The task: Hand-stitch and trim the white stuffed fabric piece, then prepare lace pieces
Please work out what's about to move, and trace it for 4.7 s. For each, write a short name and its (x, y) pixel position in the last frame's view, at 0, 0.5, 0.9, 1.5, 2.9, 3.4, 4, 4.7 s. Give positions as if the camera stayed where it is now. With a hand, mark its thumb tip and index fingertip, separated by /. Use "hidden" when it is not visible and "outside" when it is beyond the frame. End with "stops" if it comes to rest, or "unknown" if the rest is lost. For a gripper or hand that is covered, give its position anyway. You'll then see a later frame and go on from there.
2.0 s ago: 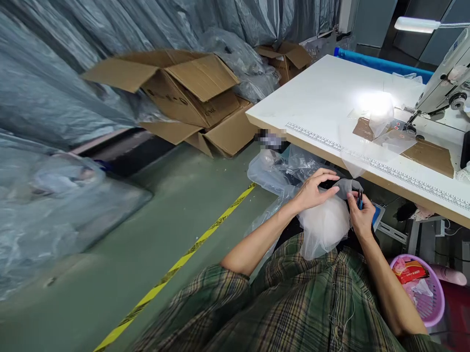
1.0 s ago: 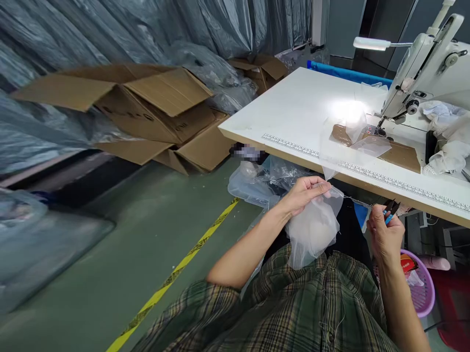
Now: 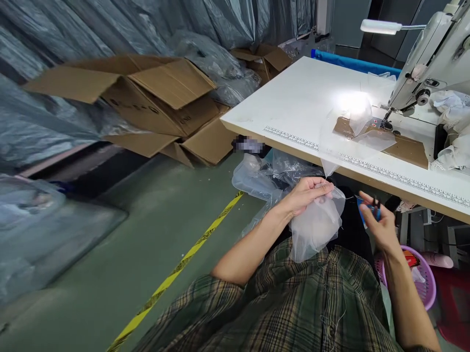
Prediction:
blue-handled thread snips: (375, 210) (389, 213) (352, 206) (356, 206) (347, 199) (333, 233) (341, 222) (347, 181)
left hand: (339, 186)/(331, 192) (338, 188)/(331, 191) (341, 189)/(335, 192) (341, 192)/(337, 194) (332, 198)/(333, 193) (307, 222)/(309, 205) (323, 201)/(322, 193) (333, 231)/(335, 204)
right hand: (358, 202)/(357, 196) (380, 204)/(378, 206) (354, 208)/(344, 212) (341, 199)/(344, 206) (330, 200)/(334, 206) (321, 230)/(324, 227) (328, 218)/(333, 225) (335, 171)/(331, 182)

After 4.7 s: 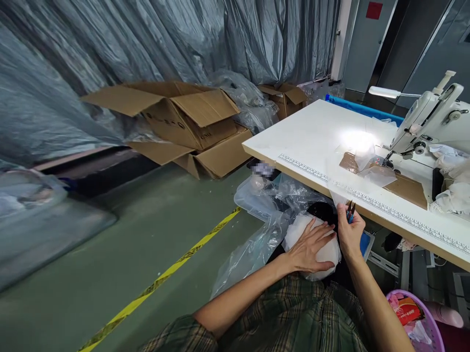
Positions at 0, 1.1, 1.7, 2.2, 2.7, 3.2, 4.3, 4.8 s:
blue-handled thread snips: (350, 213) (343, 273) (333, 239) (331, 236) (341, 249) (347, 244) (341, 247) (339, 247)
white rounded mesh fabric bundle: (314, 246) (312, 255) (313, 254) (312, 254) (314, 252) (319, 255) stops
chain of sheer white fabric pieces: (352, 171) (353, 182) stops
left hand: (332, 266)/(336, 234) (339, 252)/(332, 254) (328, 238)/(328, 239) (328, 238)/(328, 243) (327, 230)/(325, 233) (339, 259)/(337, 236) (334, 245)/(331, 249) (333, 247)/(331, 251)
right hand: (340, 203)/(335, 212) (327, 266)/(333, 283) (335, 235)/(333, 258) (332, 231)/(333, 251) (341, 238)/(329, 247) (336, 242)/(333, 242) (344, 246)/(337, 263) (338, 247)/(341, 265)

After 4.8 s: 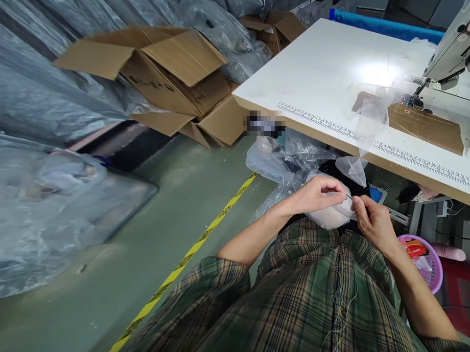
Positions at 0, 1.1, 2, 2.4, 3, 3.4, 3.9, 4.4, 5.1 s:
blue-handled thread snips: (352, 198) (365, 211) (365, 188) (365, 181) (382, 205) (374, 179) (346, 199) (342, 198) (374, 188)
white rounded mesh fabric bundle: (330, 208) (327, 198) (327, 204) (327, 204) (331, 215) (327, 207) (329, 207) (326, 206) (328, 203)
chain of sheer white fabric pieces: (370, 124) (370, 124) (369, 122) (368, 118) (363, 134) (366, 134) (369, 129) (370, 122) (370, 122)
left hand: (347, 198)/(344, 202) (344, 213)/(344, 208) (344, 163)/(344, 155) (344, 176)/(340, 177) (348, 215)/(344, 206) (343, 197)/(343, 201) (341, 198)/(340, 201) (341, 199)/(338, 204) (338, 173)/(337, 177)
right hand: (351, 199)/(354, 215) (348, 209)/(346, 208) (350, 180)/(358, 178) (350, 174)/(348, 175) (361, 195)/(362, 207) (356, 171)/(353, 169) (347, 194)/(345, 212) (342, 195)/(341, 209) (357, 183)/(364, 181)

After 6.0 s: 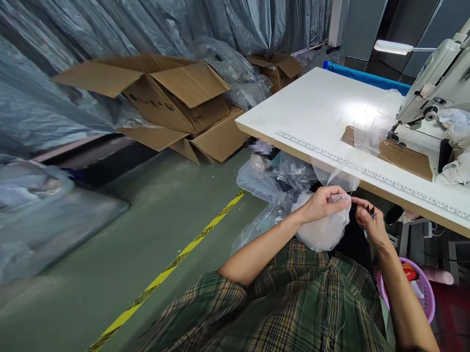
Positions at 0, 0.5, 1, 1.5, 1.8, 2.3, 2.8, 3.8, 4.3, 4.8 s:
blue-handled thread snips: (369, 213) (363, 215) (366, 230) (336, 220) (336, 212) (336, 214) (354, 234) (363, 210) (359, 247) (354, 219)
white rounded mesh fabric bundle: (322, 223) (321, 226) (322, 229) (315, 229) (317, 228) (316, 229) (318, 230) (318, 231) (320, 232) (322, 232)
chain of sheer white fabric pieces: (355, 153) (355, 151) (353, 160) (357, 156) (359, 153) (360, 154) (362, 153) (360, 156) (357, 166) (355, 168)
left hand: (353, 203)/(347, 204) (355, 198)/(346, 198) (348, 216)/(343, 218) (334, 219)/(329, 222) (331, 216)/(328, 220) (331, 218)/(327, 222) (332, 203)/(332, 195) (340, 200)/(340, 202) (348, 218)/(356, 219) (343, 224)/(342, 219)
right hand: (356, 208)/(350, 205) (346, 211)/(347, 220) (348, 222)/(346, 230) (338, 215)/(338, 235) (337, 211)/(332, 227) (338, 214)/(331, 227) (342, 227)/(346, 232) (351, 202)/(344, 198) (347, 237)/(332, 234) (357, 215)/(344, 223)

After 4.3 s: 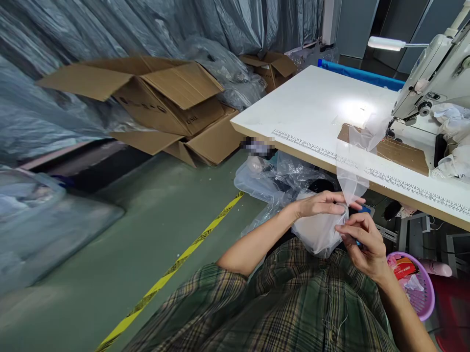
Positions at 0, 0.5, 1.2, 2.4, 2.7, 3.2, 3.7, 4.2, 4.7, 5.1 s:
blue-handled thread snips: (358, 242) (353, 215) (344, 214) (366, 220) (362, 218) (363, 219) (362, 222) (350, 216) stops
chain of sheer white fabric pieces: (354, 162) (352, 165) (362, 146) stops
left hand: (347, 214)/(354, 214) (342, 220)/(341, 215) (342, 218)/(339, 219) (346, 215)/(348, 211) (348, 210)/(344, 211) (348, 216)/(345, 218) (350, 223)/(344, 223) (347, 222)/(341, 222) (350, 223)/(343, 223) (351, 224)/(343, 224)
right hand: (346, 232)/(332, 230) (356, 211)/(343, 220) (344, 211)/(342, 226) (349, 215)/(346, 214) (347, 214)/(347, 216) (347, 215)/(347, 218) (346, 216)/(345, 222) (357, 215)/(348, 231) (350, 217)/(345, 229) (351, 218)/(345, 225)

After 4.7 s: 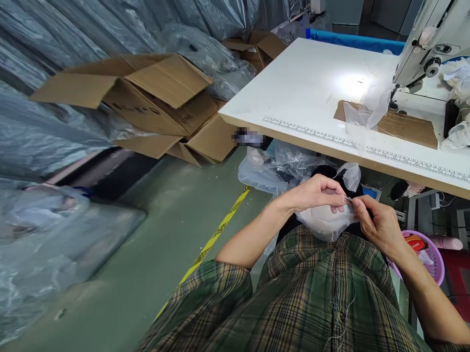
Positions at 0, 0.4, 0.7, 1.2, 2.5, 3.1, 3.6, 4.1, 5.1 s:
blue-handled thread snips: (350, 199) (349, 198) (346, 199) (365, 199) (360, 178) (359, 204) (361, 197) (341, 174) (353, 192)
chain of sheer white fabric pieces: (361, 121) (361, 121) (361, 121) (361, 121) (358, 120) (349, 129) (354, 127) stops
left hand: (352, 206)/(345, 206) (353, 207)/(345, 207) (355, 211)/(344, 211) (353, 208)/(352, 193) (342, 223)/(338, 191) (336, 187)/(335, 195) (346, 187)/(342, 186) (338, 180)/(339, 185) (330, 178)/(331, 182)
right hand: (352, 200)/(349, 211) (352, 200)/(348, 208) (350, 200)/(348, 211) (346, 198)/(348, 199) (346, 169)/(354, 173) (351, 203)/(340, 214) (345, 188)/(343, 198) (341, 170)/(338, 188) (338, 192)/(339, 193)

